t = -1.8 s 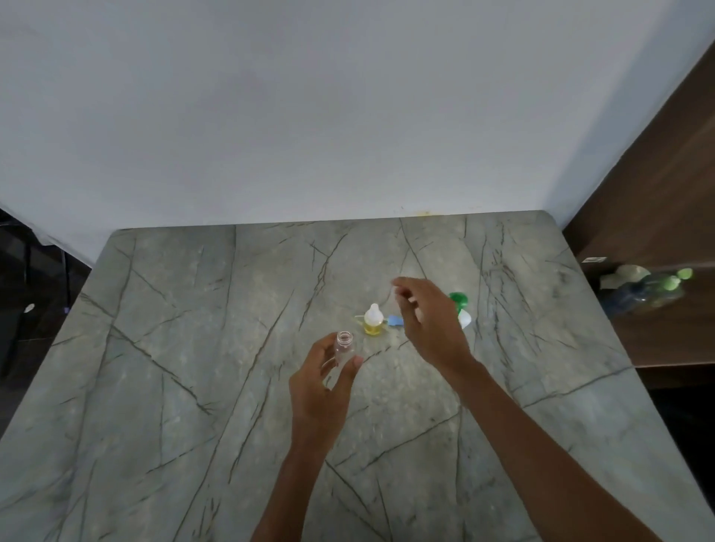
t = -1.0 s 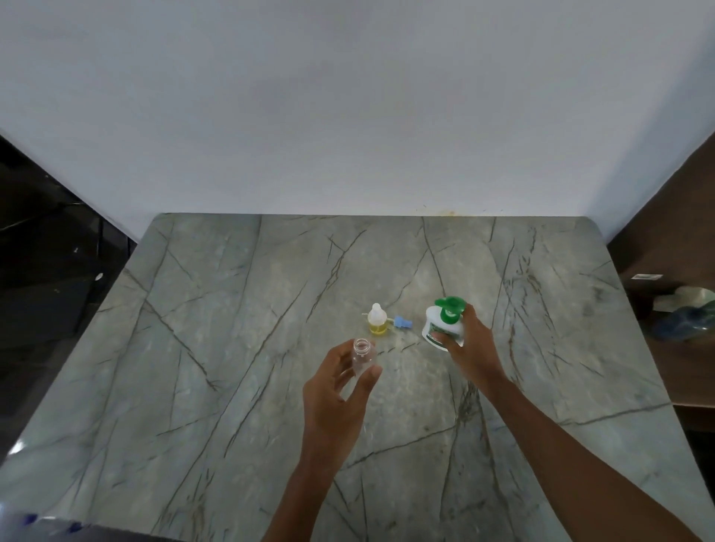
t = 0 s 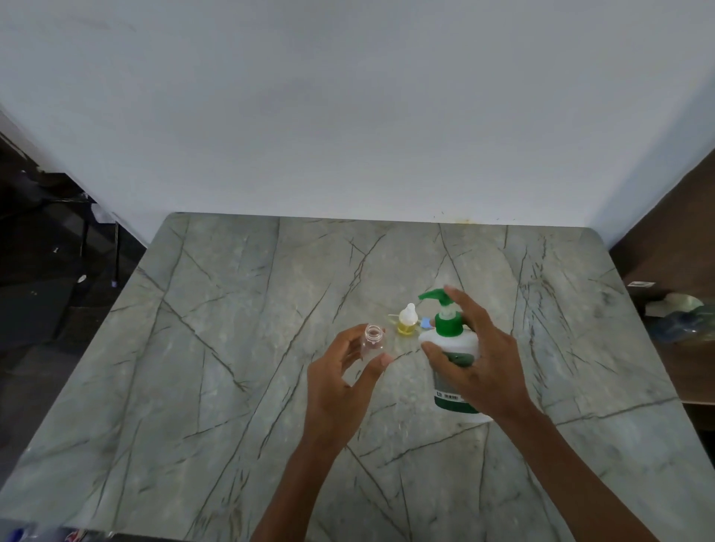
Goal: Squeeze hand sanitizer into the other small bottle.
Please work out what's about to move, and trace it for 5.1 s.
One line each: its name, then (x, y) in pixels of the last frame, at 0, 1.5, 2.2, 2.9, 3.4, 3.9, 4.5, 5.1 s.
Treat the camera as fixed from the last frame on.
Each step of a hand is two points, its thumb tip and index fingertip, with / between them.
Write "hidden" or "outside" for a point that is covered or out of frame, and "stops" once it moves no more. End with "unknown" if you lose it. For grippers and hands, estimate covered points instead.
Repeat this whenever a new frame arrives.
small clear plastic bottle: (372, 344) (368, 364) (365, 362) (363, 363) (362, 368) (364, 372) (362, 369) (361, 367)
white sanitizer bottle with green pump: (454, 364) (419, 410) (414, 411) (401, 410) stops
left hand: (387, 350)/(374, 328) (391, 376)/(379, 344) (386, 372)/(374, 342) (382, 372)/(369, 343) stops
right hand: (424, 348)/(451, 289) (402, 394)/(403, 330) (401, 395)/(393, 326) (401, 395)/(386, 329) (402, 405)/(381, 335) (400, 403)/(390, 338) (397, 407)/(390, 337) (399, 408)/(387, 330)

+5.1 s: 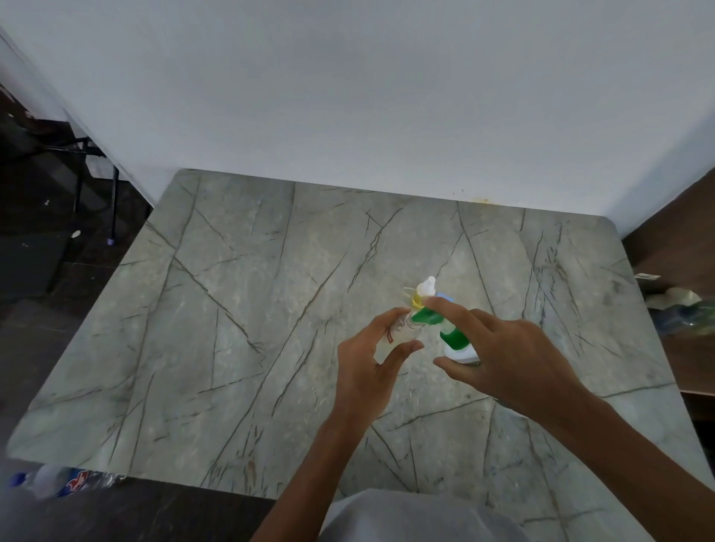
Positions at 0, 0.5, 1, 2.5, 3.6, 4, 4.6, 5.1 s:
small clear plastic bottle: (399, 330) (401, 335) (403, 340) (411, 343) stops
white sanitizer bottle with green pump: (476, 367) (480, 368) (485, 375) (497, 381) stops
left hand: (420, 338)/(407, 309) (423, 344)/(409, 313) (425, 348)/(412, 318) (436, 350)/(425, 320) (441, 357)/(428, 321) stops
right hand: (434, 371)/(431, 295) (437, 370)/(437, 307) (438, 380)/(437, 309) (445, 381)/(447, 312) (451, 380)/(450, 317) (448, 381)/(446, 313) (448, 382)/(445, 308) (449, 380)/(449, 317)

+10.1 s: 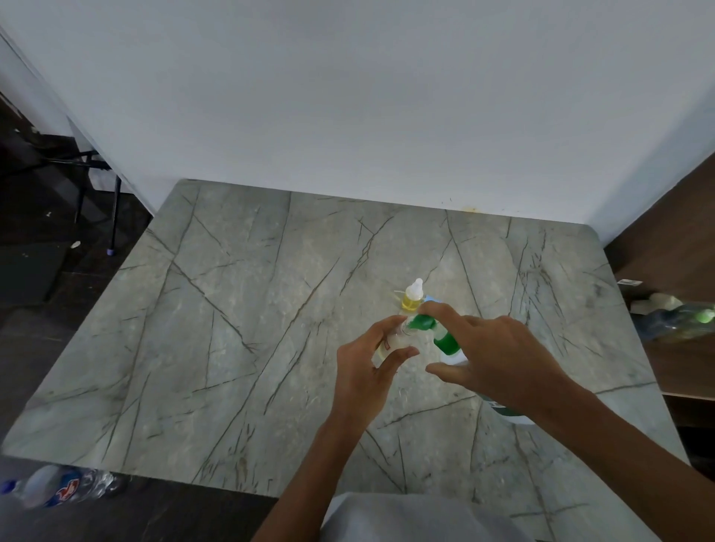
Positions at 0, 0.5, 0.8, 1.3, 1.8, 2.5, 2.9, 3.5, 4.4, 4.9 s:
white sanitizer bottle with green pump: (476, 371) (478, 374) (481, 376) (483, 375) (482, 380) (479, 382) (480, 382) (478, 386) (479, 382) (477, 378)
right hand: (421, 368)/(424, 303) (422, 374)/(427, 321) (421, 374)/(420, 307) (425, 376)/(426, 325) (420, 376)/(416, 313) (416, 378)/(413, 311) (417, 375)/(418, 326) (414, 380)/(412, 324) (416, 374)/(418, 325) (413, 374)/(409, 314)

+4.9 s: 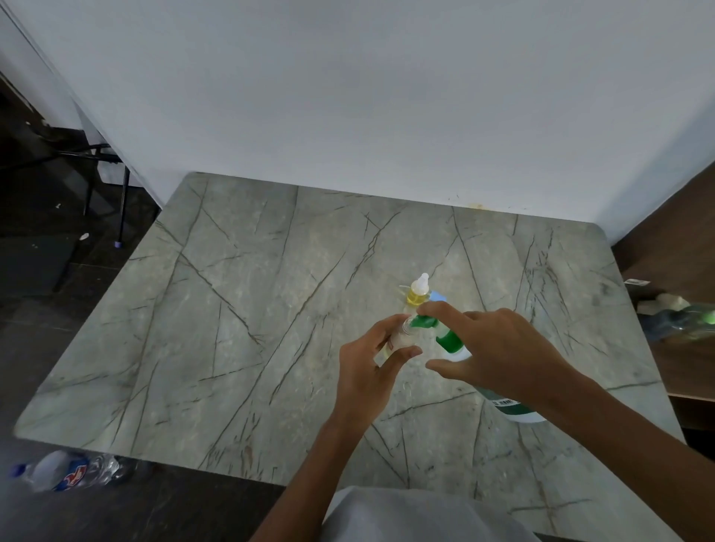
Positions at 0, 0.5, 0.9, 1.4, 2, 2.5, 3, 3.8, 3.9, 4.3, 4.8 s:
white sanitizer bottle with green pump: (483, 369) (480, 364) (481, 360) (480, 356) (483, 358) (482, 356) (481, 353) (480, 359) (479, 357) stops
left hand: (421, 344)/(408, 314) (418, 342)/(409, 313) (419, 337)/(406, 308) (420, 334)/(406, 305) (420, 339)/(410, 308) (422, 331)/(409, 301) (419, 331)/(408, 301) (420, 335)/(410, 305) (421, 336)/(408, 305) (420, 330)/(408, 301) (421, 330)/(408, 299)
right hand: (419, 363)/(416, 305) (418, 358)/(418, 309) (418, 354)/(413, 301) (418, 351)/(415, 296) (420, 349)/(419, 307) (421, 353)/(418, 298) (419, 346)/(420, 295) (421, 347)/(423, 306) (419, 350)/(420, 302) (419, 352)/(422, 297) (420, 354)/(425, 291)

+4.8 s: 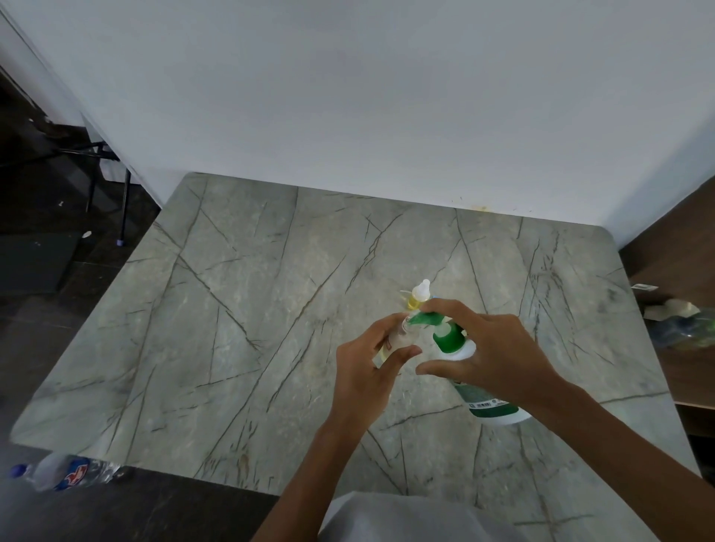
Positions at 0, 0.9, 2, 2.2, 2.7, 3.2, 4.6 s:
right hand: (419, 371)/(425, 304) (418, 370)/(424, 299) (426, 369)/(436, 313) (424, 371)/(434, 308) (427, 368)/(437, 313) (427, 369)/(436, 304) (425, 367)/(436, 305)

